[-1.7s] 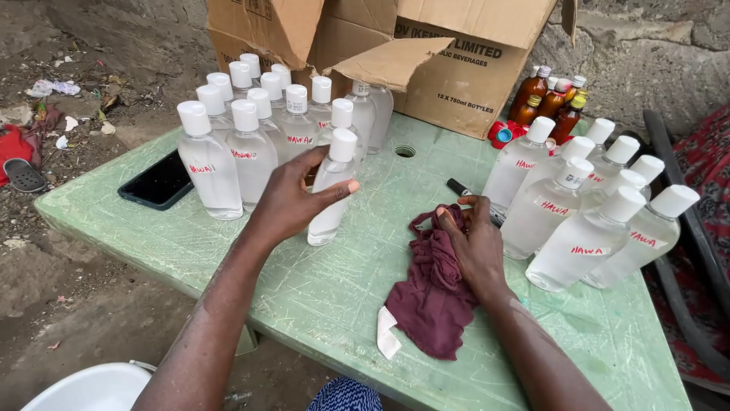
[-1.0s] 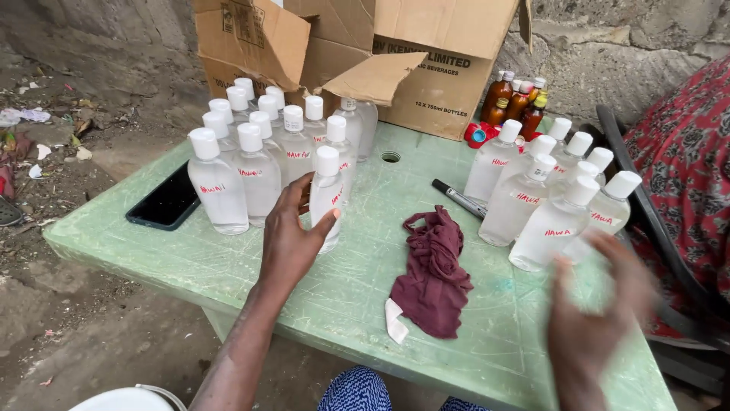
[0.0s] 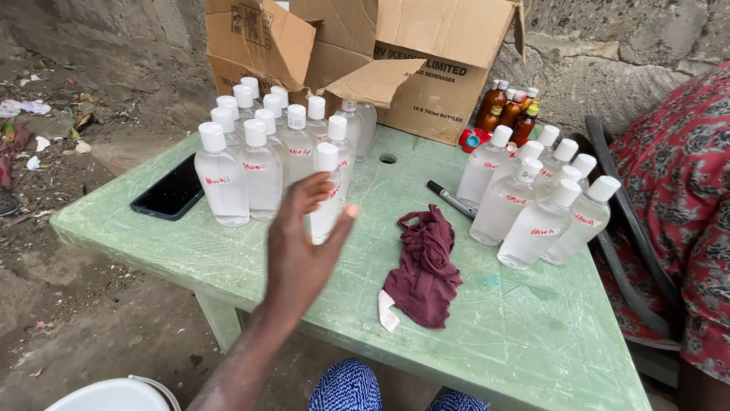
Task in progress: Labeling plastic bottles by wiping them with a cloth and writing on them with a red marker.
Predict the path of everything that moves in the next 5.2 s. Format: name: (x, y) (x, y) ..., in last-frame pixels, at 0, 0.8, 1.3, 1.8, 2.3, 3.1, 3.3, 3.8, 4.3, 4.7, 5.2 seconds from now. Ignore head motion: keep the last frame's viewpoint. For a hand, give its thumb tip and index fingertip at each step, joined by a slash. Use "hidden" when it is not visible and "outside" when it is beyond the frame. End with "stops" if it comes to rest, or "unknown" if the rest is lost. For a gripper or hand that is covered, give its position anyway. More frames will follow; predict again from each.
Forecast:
clear plastic bottle with white cap: (503, 203) (503, 203) (503, 203) (505, 201) (436, 162) (424, 198) (415, 194) (425, 190) (420, 175) (411, 167) (414, 167)
maroon cloth: (423, 269) (407, 257) (407, 273) (409, 266) (409, 261) (445, 238) (431, 234) (431, 236) (438, 258) (422, 227) (418, 229)
red marker: hidden (455, 220) (475, 224) stops
left hand: (353, 211)/(327, 174) (397, 223)/(390, 201) (494, 191)/(489, 169) (509, 207)/(509, 173) (448, 145)/(438, 135) (444, 170)/(460, 166) (432, 157)/(442, 163) (435, 152)/(446, 163) (433, 142)/(434, 140) (397, 131)/(418, 138) (401, 131)/(426, 145)
right hand: (664, 380)/(632, 391) (458, 240)/(460, 223) (396, 255)/(411, 224) (401, 250)/(416, 235) (402, 248)/(412, 219) (456, 198)/(477, 167) (433, 190)/(449, 162) (440, 194)/(457, 165) (461, 194)/(441, 202) (412, 210)/(430, 173) (409, 210)/(423, 169)

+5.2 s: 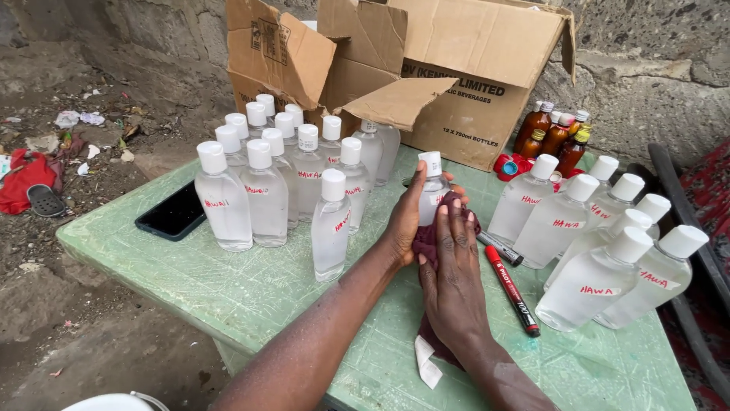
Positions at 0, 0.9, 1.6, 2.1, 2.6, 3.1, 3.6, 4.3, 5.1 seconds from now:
clear plastic bottle with white cap: (432, 205) (439, 224) (430, 220) (431, 221) (432, 220) (431, 219) (434, 219) (431, 219) (429, 215)
maroon cloth: (433, 280) (455, 312) (455, 312) (455, 312) (455, 312) (455, 312) (455, 312) (455, 312) (456, 319)
red and white glue stick: hidden hidden hidden (618, 381) (499, 281) (480, 240) (484, 239) (486, 231) (490, 223)
left hand: (421, 161)/(450, 179) (462, 193)/(461, 199) (441, 178)/(449, 191) (446, 189)/(454, 192) (452, 186)/(455, 195) (453, 186)/(457, 195) (455, 185)/(459, 195) (451, 183)/(458, 194) (439, 171)/(454, 180)
right hand: (424, 256)/(443, 209) outside unknown

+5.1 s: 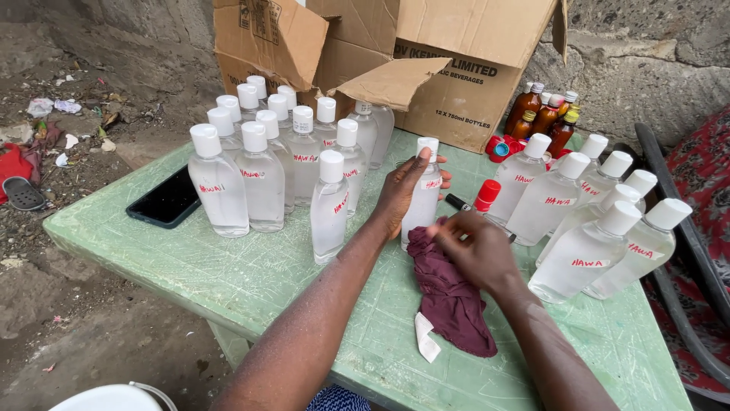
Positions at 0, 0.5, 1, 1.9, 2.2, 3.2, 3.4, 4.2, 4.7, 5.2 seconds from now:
clear plastic bottle with white cap: (421, 195) (416, 197) (423, 198) (445, 226) (433, 215) (423, 193) (418, 190) (401, 173) (402, 174) (432, 190)
maroon cloth: (449, 295) (449, 286) (446, 276) (455, 297) (454, 297) (451, 293) (450, 293) (435, 292) (437, 294) (449, 298)
left hand: (430, 152)/(444, 161) (421, 148)/(435, 164) (424, 147)/(436, 174) (482, 198)/(482, 194) (447, 163)/(457, 181) (425, 141)/(426, 155) (414, 135)/(418, 145) (426, 152)/(421, 161) (425, 152)/(425, 164) (442, 163)/(454, 167)
right hand: (427, 230)/(439, 230) (445, 230)/(454, 217) (458, 214)/(460, 204) (476, 198)/(449, 205) (434, 186)/(422, 202) (439, 199)/(427, 218) (446, 208)/(435, 207) (427, 235)/(440, 231) (431, 235)/(442, 235) (449, 218)/(437, 215)

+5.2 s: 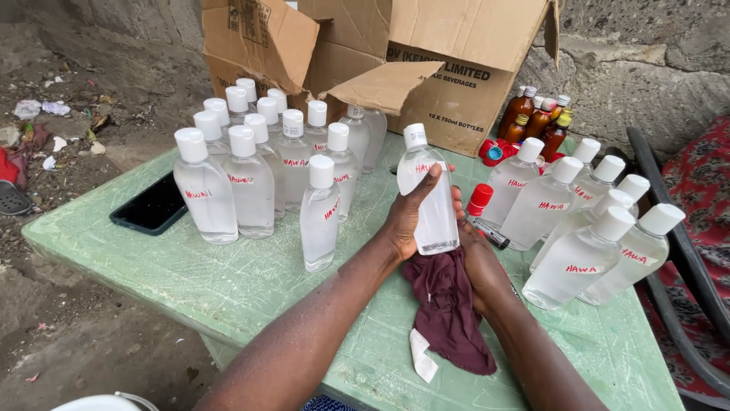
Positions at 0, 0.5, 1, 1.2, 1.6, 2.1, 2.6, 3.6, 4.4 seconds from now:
clear plastic bottle with white cap: (428, 192) (433, 188) (446, 195) (436, 192) (419, 192) (419, 193) (417, 193) stops
maroon cloth: (445, 303) (450, 274) (448, 280) (445, 292) (445, 300) stops
red marker: (503, 282) (503, 282) (503, 282) (503, 282) (503, 282) (503, 282) (503, 282) (519, 274) (477, 255)
left hand: (438, 164)/(451, 168) (438, 165)/(449, 180) (435, 157)/(467, 172) (426, 161)/(457, 183) (409, 161)/(443, 186) (405, 160)/(441, 186) (404, 159)/(439, 186) (408, 155)/(397, 197) (443, 221)/(420, 244)
right hand: (445, 221)/(433, 217) (468, 205)/(462, 218) (443, 214)/(458, 207) (422, 229)/(436, 220) (487, 299)/(496, 262) unknown

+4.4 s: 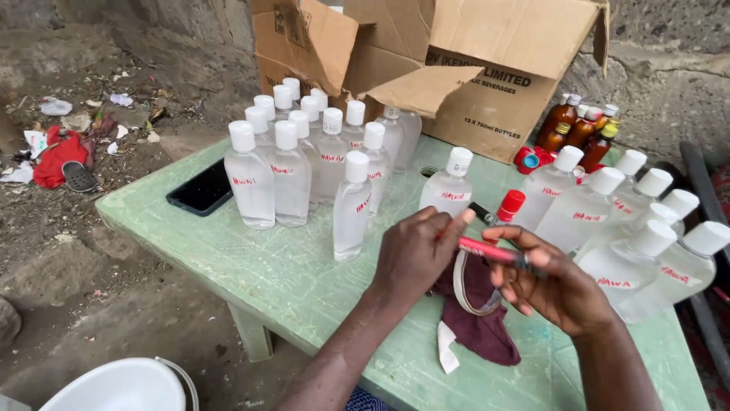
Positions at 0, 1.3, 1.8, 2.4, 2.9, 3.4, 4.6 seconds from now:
red marker: (500, 255) (559, 236) (530, 233) (498, 236) (497, 238) (498, 237) (530, 233)
left hand: (468, 220)/(445, 242) (479, 206)/(422, 173) (477, 183)/(456, 180) (462, 165)/(460, 185) (458, 164)/(457, 185) (459, 165)/(456, 189) (469, 172)/(452, 180)
right hand: (532, 256)/(487, 235) (536, 205)/(528, 208) (504, 203)/(495, 212) (474, 203)/(485, 204) (472, 204)/(482, 207) (475, 203)/(485, 205) (505, 198)/(512, 200)

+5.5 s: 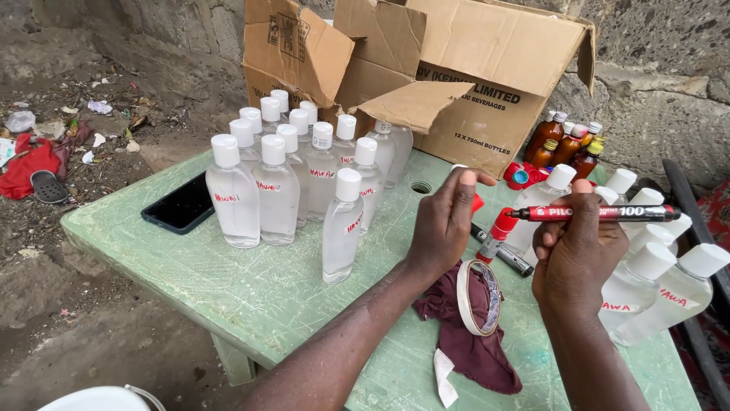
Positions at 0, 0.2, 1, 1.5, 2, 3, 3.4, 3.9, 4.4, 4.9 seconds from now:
clear plastic bottle with white cap: (341, 227) (341, 227) (341, 227) (341, 227) (341, 227) (341, 227) (341, 227) (343, 216) (328, 204) (336, 227)
clear plastic bottle with white cap: (451, 200) (451, 200) (451, 200) (451, 200) (451, 200) (452, 165) (242, 184) (272, 211) (276, 209) (278, 205)
red marker: (593, 213) (588, 213) (561, 220) (568, 225) (519, 220) (517, 311) (512, 309) (504, 307) stops
left hand: (470, 179)/(491, 186) (487, 189)/(513, 197) (484, 195)/(509, 202) (490, 193)/(513, 192) (447, 162)/(430, 145) (485, 134)/(473, 98) (241, 147)/(239, 112) (275, 184)/(276, 157) (275, 192)/(260, 149) (366, 197)/(370, 156)
right hand: (582, 183)/(559, 213) (578, 185)/(554, 210) (530, 201)/(519, 222) (528, 199)/(515, 219) (501, 219)/(519, 247) (493, 285)/(505, 285) (428, 238)/(446, 208) (312, 262)/(356, 243) (297, 246)/(347, 240) (305, 262)/(346, 239)

